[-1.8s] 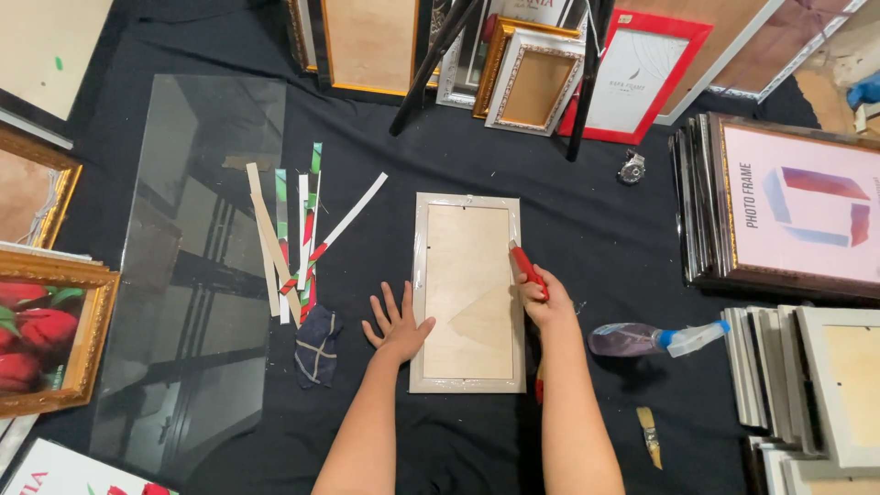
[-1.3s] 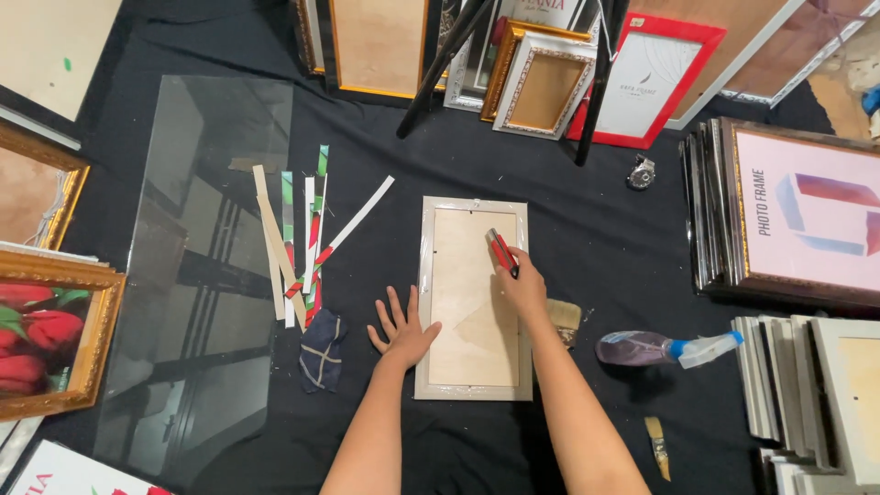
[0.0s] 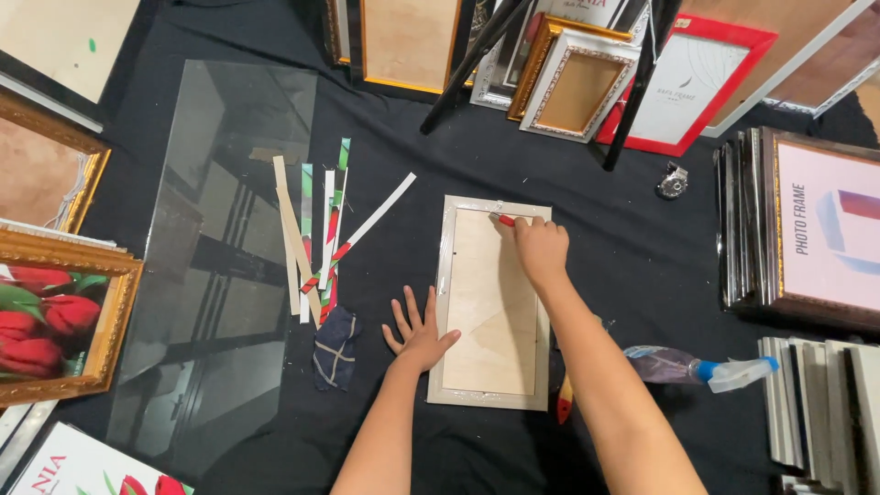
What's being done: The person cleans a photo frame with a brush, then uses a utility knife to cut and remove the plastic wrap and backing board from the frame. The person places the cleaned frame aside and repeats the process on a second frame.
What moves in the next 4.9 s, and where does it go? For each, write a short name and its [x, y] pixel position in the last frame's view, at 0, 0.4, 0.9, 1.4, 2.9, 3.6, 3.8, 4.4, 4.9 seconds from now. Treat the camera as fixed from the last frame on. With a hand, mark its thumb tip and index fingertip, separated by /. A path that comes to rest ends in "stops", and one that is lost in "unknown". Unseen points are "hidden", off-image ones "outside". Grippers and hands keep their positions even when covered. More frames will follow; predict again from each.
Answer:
red utility knife: [510, 221] [511, 214] [476, 269] [478, 262] [565, 368] [554, 382] [549, 387] [543, 395] [539, 391]
left hand: [457, 329]/[431, 289] [458, 329]/[431, 290] [457, 330]/[431, 290] [457, 330]/[431, 291] [463, 338]/[429, 293] [496, 390]/[450, 332] [490, 386]/[447, 330] stops
right hand: [518, 228]/[522, 225] [520, 213]/[521, 212] [482, 280]/[479, 263] [481, 273]/[476, 257] [559, 366]/[564, 346] [547, 386]/[552, 389] [548, 404]/[553, 385] [545, 417]/[548, 394] [537, 413]/[545, 388]

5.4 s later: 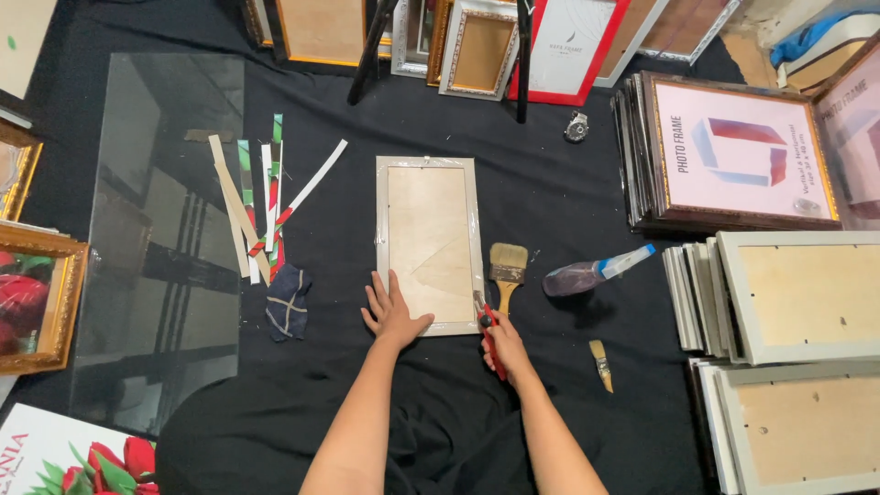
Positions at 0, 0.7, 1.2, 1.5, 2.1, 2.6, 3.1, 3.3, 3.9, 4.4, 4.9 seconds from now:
left hand: [434, 317]/[390, 272] [461, 325]/[472, 291] [460, 320]/[472, 287] [460, 321]/[471, 287] [459, 321]/[469, 291] [459, 321]/[471, 290] [458, 321]/[470, 289] [459, 322]/[472, 293] [455, 316]/[468, 292] [452, 326]/[457, 275] [451, 322]/[443, 270]
right hand: [488, 326]/[484, 311] [490, 322]/[482, 311] [488, 324]/[483, 314] [485, 328]/[487, 317] [491, 324]/[482, 319] [485, 332]/[487, 320] [478, 331]/[479, 317] [491, 329]/[484, 317] [484, 337]/[478, 325] stops

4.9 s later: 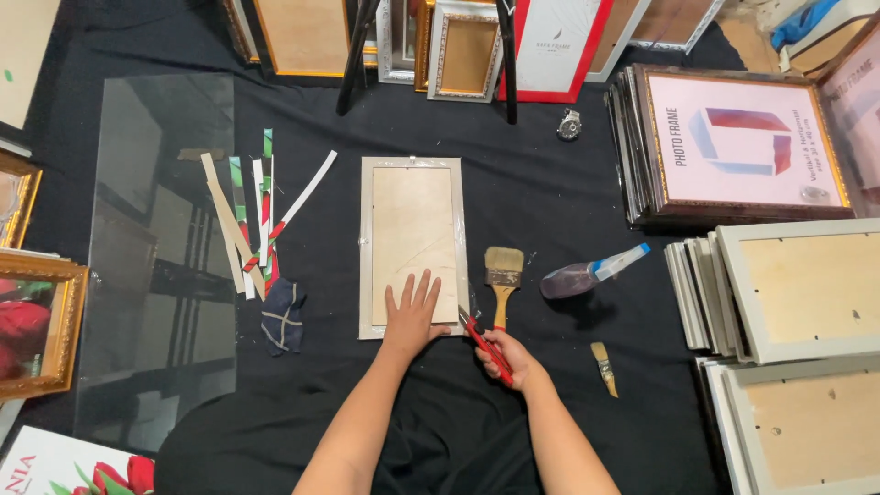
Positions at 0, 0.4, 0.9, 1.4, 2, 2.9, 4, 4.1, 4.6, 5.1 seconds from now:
red utility knife: [485, 346] [480, 334] [461, 264] [460, 256] [456, 238] [449, 214] [425, 234] stops
left hand: [449, 331]/[439, 279] [450, 322]/[446, 289] [444, 323]/[468, 308] [444, 325]/[462, 310] [442, 324]/[459, 311] [450, 323]/[456, 315] [363, 284]/[365, 251] [363, 282]/[364, 250] [356, 285]/[362, 247] [352, 287]/[362, 245]
right hand: [482, 331]/[472, 334] [479, 331]/[473, 320] [477, 280]/[475, 270] [476, 270]/[470, 265] [472, 251]/[470, 248] [443, 248]/[458, 250] [446, 247]/[457, 252] [447, 246]/[456, 253] [449, 242]/[461, 248] [449, 232]/[458, 237]

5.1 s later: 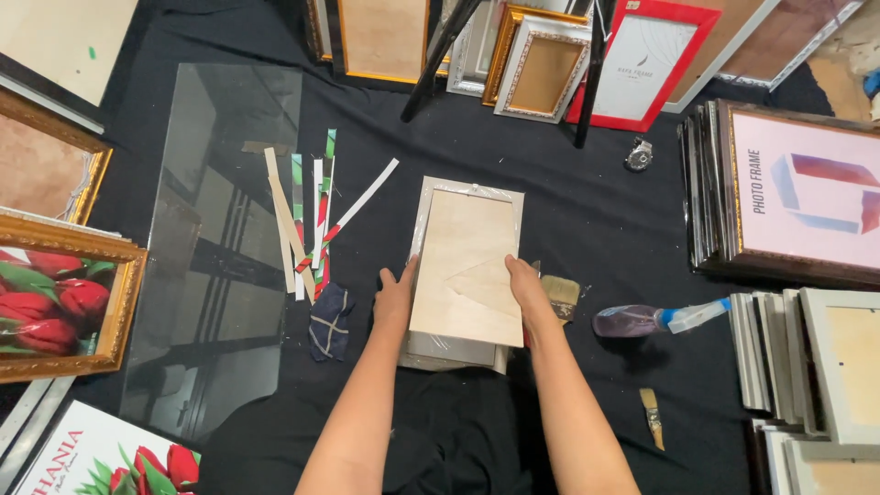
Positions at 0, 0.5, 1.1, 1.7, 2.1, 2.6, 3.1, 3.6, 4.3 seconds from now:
plywood backing board: [469, 264] [473, 278] [405, 274] [361, 270] stops
light grey photo frame: [461, 274] [461, 274] [474, 278] stops
left hand: [398, 299]/[412, 257] [409, 296]/[413, 259] [374, 294]/[373, 290] [355, 292]/[338, 269] [434, 329]/[420, 302] stops
right hand: [503, 255]/[509, 259] [515, 269]/[509, 270] [444, 267]/[438, 270] [524, 320]/[529, 304] [529, 298]/[530, 297] [527, 250]/[526, 240] [528, 249]/[526, 240] [524, 243]/[523, 240] [518, 262]/[518, 241]

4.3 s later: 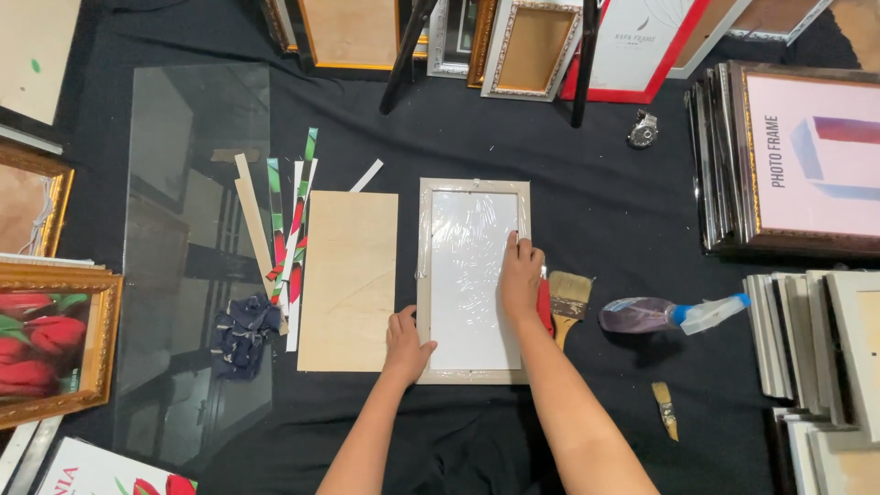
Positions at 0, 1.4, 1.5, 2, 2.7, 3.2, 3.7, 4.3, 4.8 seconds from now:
light grey photo frame: [473, 281] [473, 281] [473, 281] [473, 281] [473, 281] [473, 281] [478, 280] [490, 274] [493, 275]
clear plastic wrap: [473, 278] [473, 278] [473, 278] [473, 278] [473, 278] [473, 278] [478, 277] [492, 272] [495, 273]
left hand: [433, 343]/[414, 309] [433, 344]/[415, 310] [433, 345]/[415, 311] [433, 344]/[415, 309] [434, 343]/[415, 309] [433, 343]/[414, 309] [438, 327]/[413, 312] [464, 326]/[449, 308] [472, 325]/[457, 311]
right hand: [514, 258]/[513, 236] [519, 238]/[519, 236] [519, 238]/[519, 237] [542, 229]/[541, 226] [552, 242]/[550, 231] [548, 248]/[550, 240] [524, 253]/[536, 254] [523, 249]/[527, 253] [524, 238]/[523, 242]

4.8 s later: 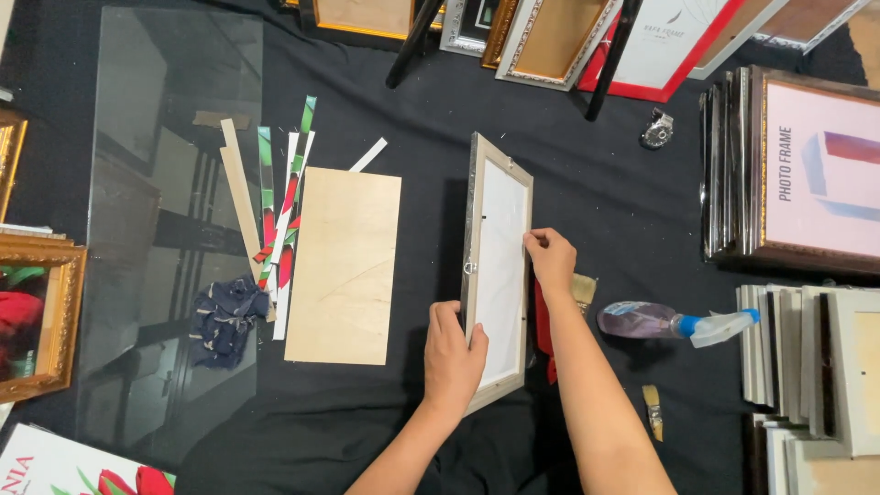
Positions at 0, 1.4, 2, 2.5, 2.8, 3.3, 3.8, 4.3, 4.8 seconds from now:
light grey photo frame: [498, 272] [474, 273] stops
clear plastic wrap: [500, 271] [476, 273] [477, 278] [477, 278] [476, 281] [489, 245] [477, 107] [495, 124] [495, 124]
left hand: [477, 326]/[461, 311] [429, 326]/[407, 294] [442, 383]/[421, 325] [450, 386]/[451, 342] [450, 348]/[453, 332] [416, 324]/[396, 298] [445, 354]/[395, 295] [444, 362]/[395, 296] [423, 360]/[395, 297]
right hand: [529, 235]/[528, 238] [535, 320]/[552, 296] [543, 351]/[547, 344] [547, 353]/[549, 342] [541, 342]/[539, 331] [494, 243]/[493, 246] [473, 88]/[485, 45] [485, 185]/[473, 173] [506, 206]/[505, 192]

